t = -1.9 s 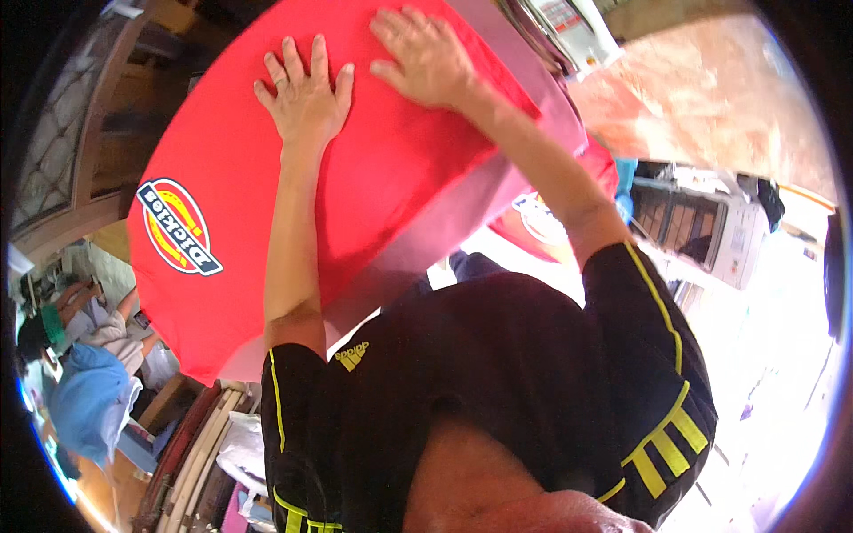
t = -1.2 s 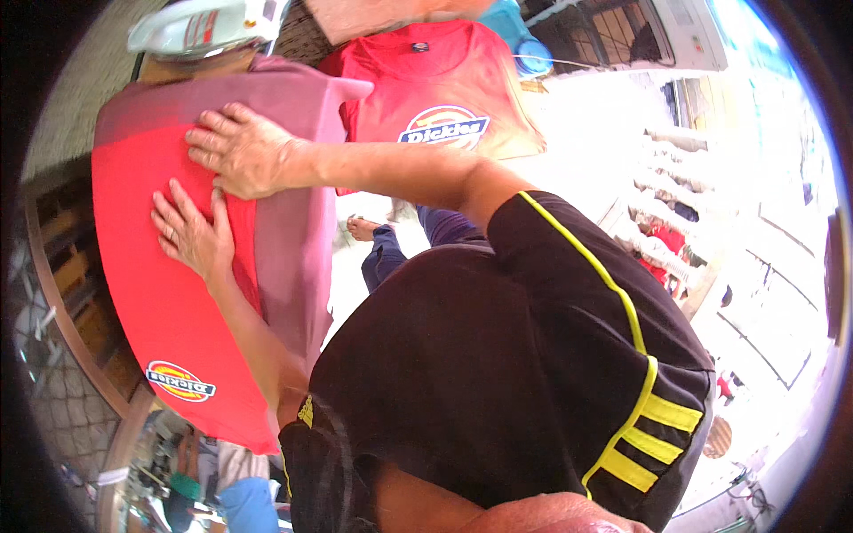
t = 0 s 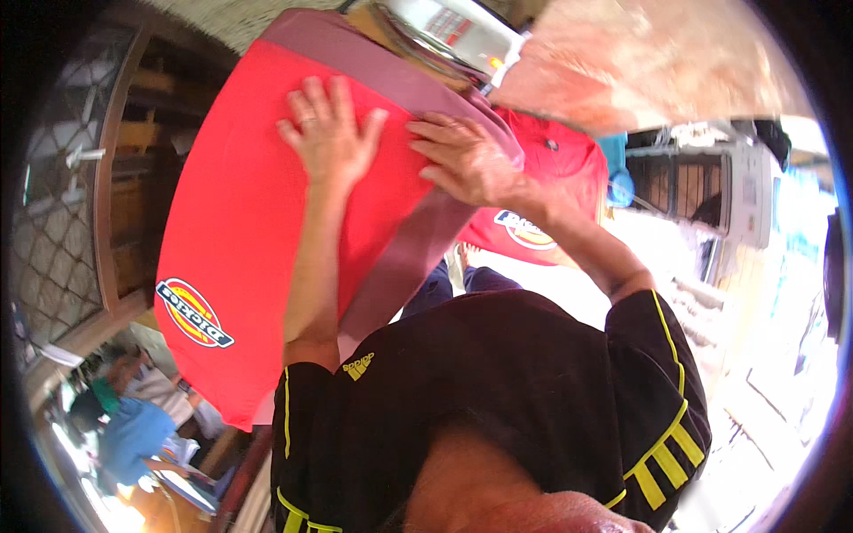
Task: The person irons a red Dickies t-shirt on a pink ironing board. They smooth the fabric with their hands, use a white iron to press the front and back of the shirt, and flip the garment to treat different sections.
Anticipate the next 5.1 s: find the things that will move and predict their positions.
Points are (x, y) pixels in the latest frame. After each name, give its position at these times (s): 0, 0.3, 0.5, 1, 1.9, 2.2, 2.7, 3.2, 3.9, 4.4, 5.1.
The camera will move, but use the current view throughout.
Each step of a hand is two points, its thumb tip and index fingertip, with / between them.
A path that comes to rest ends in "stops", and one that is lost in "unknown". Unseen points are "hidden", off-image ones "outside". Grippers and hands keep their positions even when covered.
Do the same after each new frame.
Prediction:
red Dickies sleeveless shirt: (280, 220) (278, 213) (279, 227) (279, 234) (261, 254) (262, 253) (260, 249) (259, 270) (299, 269) (283, 307) (274, 247)
white clothes iron: (453, 32) (442, 26) (447, 26) (355, 70) (369, 113) (290, 78) (390, 212) (281, 154) (408, 145) (339, 292) (315, 352)
left hand: (376, 115)/(332, 80) (460, 174)/(427, 121) (466, 179)/(446, 134) (463, 184)/(461, 150) (377, 207)/(316, 198) (377, 210)/(314, 202) (293, 272)/(253, 283) (288, 298)/(251, 309) (296, 355)/(297, 371) (291, 360)/(296, 372) (233, 398)/(240, 406)
right hand: (427, 167)/(418, 134) (451, 16)/outside outside/(453, 1) (322, 46)/(334, 23) (327, 96)/(353, 71) (235, 73)/(274, 54) (356, 203)/(375, 169) (234, 150)/(254, 128) (417, 130)/(411, 106) (335, 290)/(325, 264) (311, 352)/(307, 331)

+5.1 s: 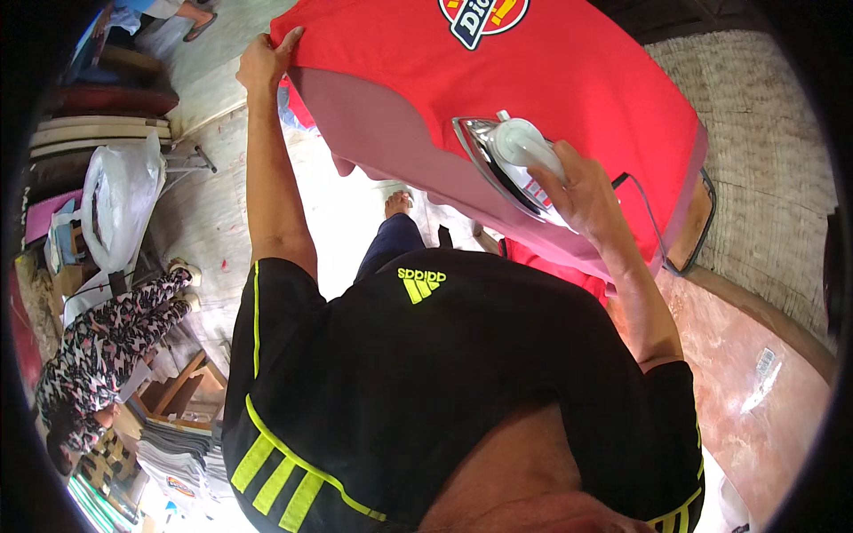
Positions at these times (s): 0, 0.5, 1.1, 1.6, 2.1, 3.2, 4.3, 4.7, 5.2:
red Dickies sleeveless shirt: (533, 93) (539, 78) (549, 101) (525, 67) (526, 78) (510, 88) (538, 108) (540, 96) (536, 119)
white clothes iron: (517, 167) (482, 118) (388, 66) (479, 129) (507, 141) (544, 45) (613, 177) (582, 170) (649, 224)
left hand: (294, 29)/(272, 41) (286, 26)/(283, 40) (299, 27)/(294, 19) (342, 36)/(322, 17) (421, 99)/(402, 66) (473, 89)/(466, 52) (542, 133)/(538, 85) (485, 87)/(484, 53) (488, 88)/(481, 50)
right hand: (531, 167)/(551, 162) (495, 121)/(508, 112) (374, 44)/(400, 40) (476, 116)/(496, 111) (509, 121)/(522, 113) outside/(553, 17) (627, 168)/(628, 173) (588, 162)/(590, 150) (662, 231)/(660, 216)

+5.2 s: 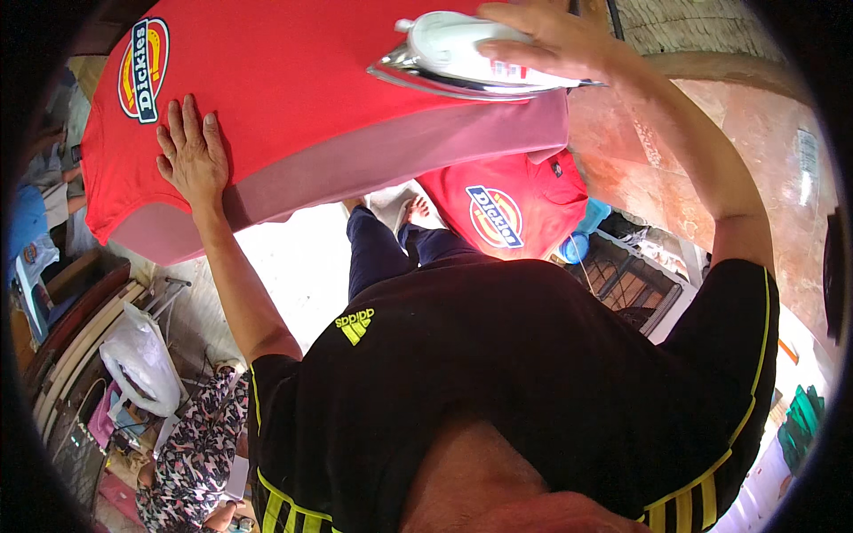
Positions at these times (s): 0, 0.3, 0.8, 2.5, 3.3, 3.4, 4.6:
red Dickies sleeveless shirt: (293, 73) (292, 61) (270, 68) (264, 78) (305, 38) (297, 36) (287, 54)
white clothes iron: (473, 60) (462, 42) outside outside outside outside (460, 54)
left hand: (217, 110)/(191, 90) (226, 110)/(196, 92) (231, 116)/(198, 99) (200, 129)/(166, 119) (409, 118)/(394, 48) (409, 115)/(393, 46) (373, 71)/(343, 33)
right hand: (491, 54)/(489, 38) (470, 26)/(481, 17) outside outside outside outside (471, 48)/(476, 23)

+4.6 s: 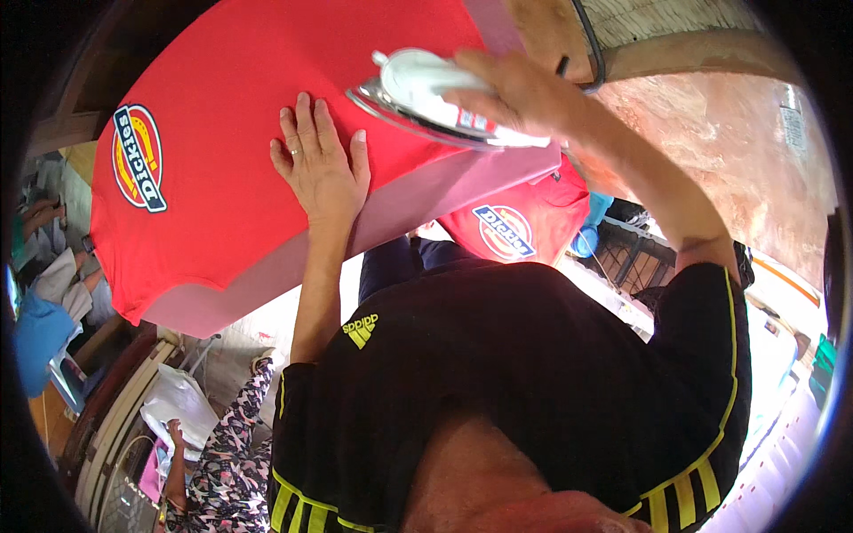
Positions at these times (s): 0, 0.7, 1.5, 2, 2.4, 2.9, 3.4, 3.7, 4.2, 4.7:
red Dickies sleeveless shirt: (273, 133) (307, 78) (324, 86) (297, 94) (284, 132) (277, 143) (252, 133) (254, 121) (231, 145) (287, 218)
white clothes iron: (440, 101) (566, 36) stops
left hand: (360, 133)/(321, 101) (390, 128)/(383, 88) (464, 44)/(476, 40) (473, 42)/(482, 27) (418, 115)/(416, 66) (266, 254)/(230, 227) (171, 285)/(156, 263) (157, 287)/(146, 272) (135, 312)/(132, 301) (194, 372)/(188, 363)
right hand: (449, 100)/(448, 68) outside/(582, 13) (512, 50)/(497, 35) (504, 137)/(487, 121) (533, 105)/(518, 80) (524, 143)/(513, 126) (505, 116)/(490, 103) (522, 107)/(509, 94) (574, 91)/(559, 81) (603, 200)/(594, 192)

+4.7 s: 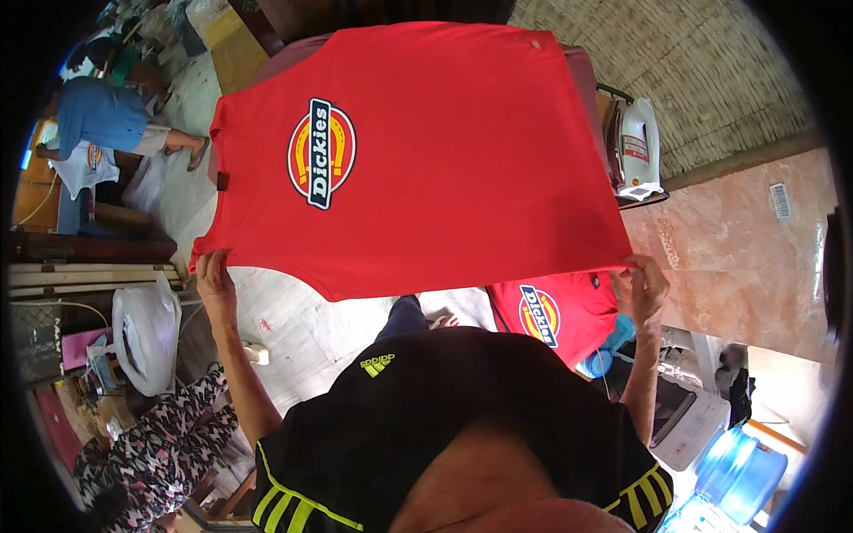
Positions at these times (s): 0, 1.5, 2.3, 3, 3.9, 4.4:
red Dickies sleeveless shirt: (420, 167) (387, 146) (432, 130) (446, 144) (513, 141) (519, 154)
left hand: (219, 261)/(222, 249) (227, 119)/(219, 126) (351, 48)/(349, 49) (537, 94)/(546, 78) (571, 86)/(581, 69) (541, 71)/(552, 53)
right hand: (635, 267)/(629, 259) (546, 157)/(552, 135) (565, 63)/(573, 63) (572, 57)/(580, 56) (587, 237)/(596, 241) (575, 215)/(587, 219)

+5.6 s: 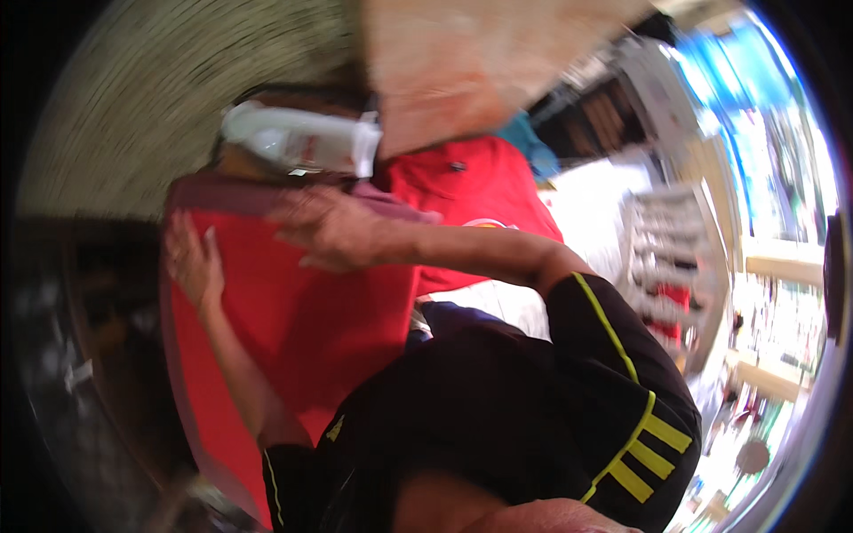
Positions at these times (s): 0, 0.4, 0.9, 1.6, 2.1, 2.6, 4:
red Dickies sleeveless shirt: (287, 320) (292, 329) (305, 344) (309, 358) (310, 355) (306, 364) (323, 373)
white clothes iron: (301, 141) (303, 141) (332, 214) (222, 214) (268, 225) (228, 217) (269, 280)
left hand: (212, 229)/(185, 211) (218, 225)/(190, 211) (213, 219)/(185, 208) (202, 291)/(176, 285) (211, 300)/(182, 297) (208, 303)/(181, 301) (230, 342)/(199, 351)
right hand: (307, 263)/(278, 229) (282, 132)/(288, 114) (313, 208)/(308, 176) (157, 212)/(164, 182) (222, 224)/(220, 192) (175, 225)/(182, 193) (221, 300)/(211, 273)

